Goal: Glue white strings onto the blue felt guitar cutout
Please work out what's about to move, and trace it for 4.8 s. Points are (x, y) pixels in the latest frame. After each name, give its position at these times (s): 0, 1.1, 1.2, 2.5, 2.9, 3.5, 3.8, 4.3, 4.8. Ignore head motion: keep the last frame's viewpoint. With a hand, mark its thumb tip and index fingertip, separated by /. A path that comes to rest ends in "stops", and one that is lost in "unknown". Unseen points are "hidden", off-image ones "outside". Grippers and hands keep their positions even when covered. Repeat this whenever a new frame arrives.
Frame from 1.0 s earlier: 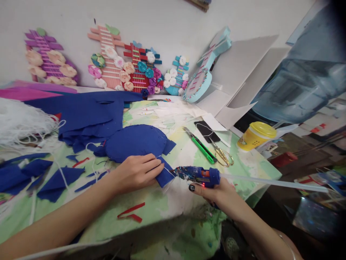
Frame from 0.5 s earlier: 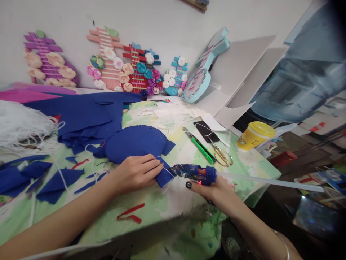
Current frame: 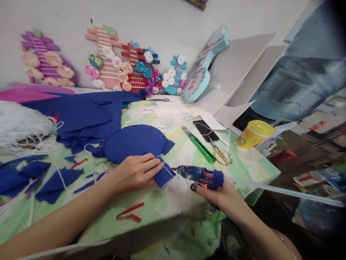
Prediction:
blue felt guitar cutout: (137, 145) (137, 145) (137, 144) (129, 111) (141, 143) (139, 155) (149, 155) (150, 155) (157, 162)
blue hot glue gun: (202, 177) (200, 180) (202, 179) (230, 151) (236, 156) stops
white string: (167, 170) (167, 170) (167, 170) (139, 96) (150, 118) (156, 129) (161, 129) (165, 139) (173, 152)
left hand: (159, 174)/(164, 166) (158, 174)/(165, 167) (158, 174)/(165, 167) (121, 66)/(125, 68) (136, 48)/(135, 70) (139, 58)/(137, 75) (136, 62)/(127, 70) (130, 78)/(128, 81) unknown
right hand: (191, 185)/(186, 172) (189, 189)/(189, 186) (191, 189)/(190, 184) (235, 157)/(233, 154) (191, 167)/(188, 159) (164, 167)/(162, 170) (175, 173)/(172, 168) (190, 196)/(181, 194) (192, 206)/(183, 206)

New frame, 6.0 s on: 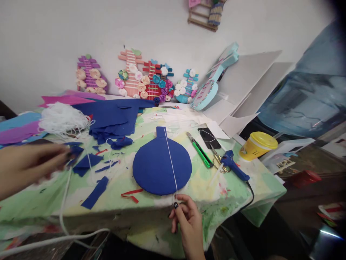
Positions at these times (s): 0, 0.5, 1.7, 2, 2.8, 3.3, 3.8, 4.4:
blue hot glue gun: (233, 165) (233, 165) (233, 165) (233, 165) (229, 162) (251, 170) (201, 212) (198, 212)
right hand: (176, 202)/(174, 199) (174, 206)/(175, 199) (172, 212)/(176, 197) (170, 212)/(173, 196) (234, 171)/(233, 166) (239, 178)/(239, 172) (196, 221)/(194, 215) (192, 220)/(191, 223)

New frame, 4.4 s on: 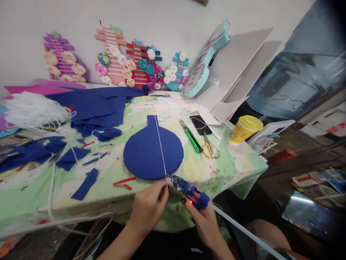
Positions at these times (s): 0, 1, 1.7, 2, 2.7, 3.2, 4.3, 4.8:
blue hot glue gun: (190, 191) (194, 195) (194, 195) (191, 192) (190, 195) (193, 196) (222, 153) (224, 143)
left hand: (166, 187)/(168, 187) (168, 188)/(170, 186) (170, 190)/(171, 190) (169, 192)/(171, 192) (168, 193)/(170, 192) (167, 193)/(168, 197) stops
right hand: (185, 199)/(184, 202) (188, 204)/(186, 202) (189, 203)/(187, 202) (186, 201)/(186, 205) (185, 203)/(185, 204) (187, 204)/(187, 206) (227, 162)/(224, 156) (231, 149)/(226, 146)

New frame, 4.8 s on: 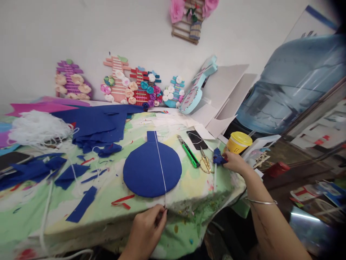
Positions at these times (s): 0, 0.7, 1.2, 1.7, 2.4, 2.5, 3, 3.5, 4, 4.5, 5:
blue felt guitar cutout: (152, 167) (153, 168) (154, 150) (149, 135) (157, 149) (160, 152) (158, 166) stops
blue hot glue gun: (219, 157) (224, 162) (224, 162) (224, 162) (224, 162) (224, 162) (224, 162) (224, 162) (221, 161) (231, 160) (188, 194)
white string: (161, 166) (161, 167) (165, 149) (164, 135) (155, 163) (160, 162) (162, 182) stops
left hand: (164, 210)/(166, 216) (163, 210)/(164, 217) (160, 207)/(161, 215) (142, 181)/(143, 184) (142, 155)/(143, 160) (149, 155)/(149, 159) (156, 171)/(155, 174) (156, 170)/(156, 172) (155, 171)/(154, 173) stops
right hand: (227, 163)/(222, 160) (172, 155)/(173, 157) (180, 142)/(182, 141) (179, 136)/(181, 134) (136, 166)/(138, 164) (135, 165)/(136, 163) (120, 204)/(123, 193) (224, 173)/(222, 167) (224, 168)/(226, 163) (226, 170)/(233, 165) (184, 203)/(185, 210)

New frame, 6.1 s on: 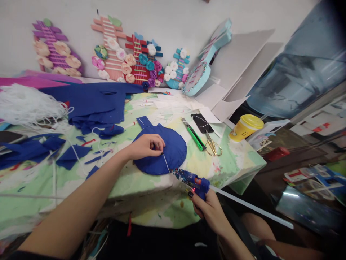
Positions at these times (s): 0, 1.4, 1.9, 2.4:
blue hot glue gun: (194, 182) (189, 173) hidden hidden
right hand: (189, 190)/(191, 196) (184, 181)/(187, 188) unknown

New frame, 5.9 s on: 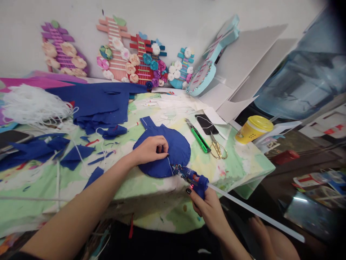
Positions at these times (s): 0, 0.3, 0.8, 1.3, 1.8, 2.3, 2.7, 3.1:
blue hot glue gun: hidden hidden (194, 182) (195, 183) (218, 179) (238, 175) (242, 171) (240, 149)
left hand: (166, 154)/(165, 154) (166, 153)/(165, 154) (167, 153)/(165, 153) (168, 152)/(165, 153) (171, 156)/(169, 149) (168, 152)/(167, 151) (168, 151)/(167, 152) (166, 145)/(166, 142)

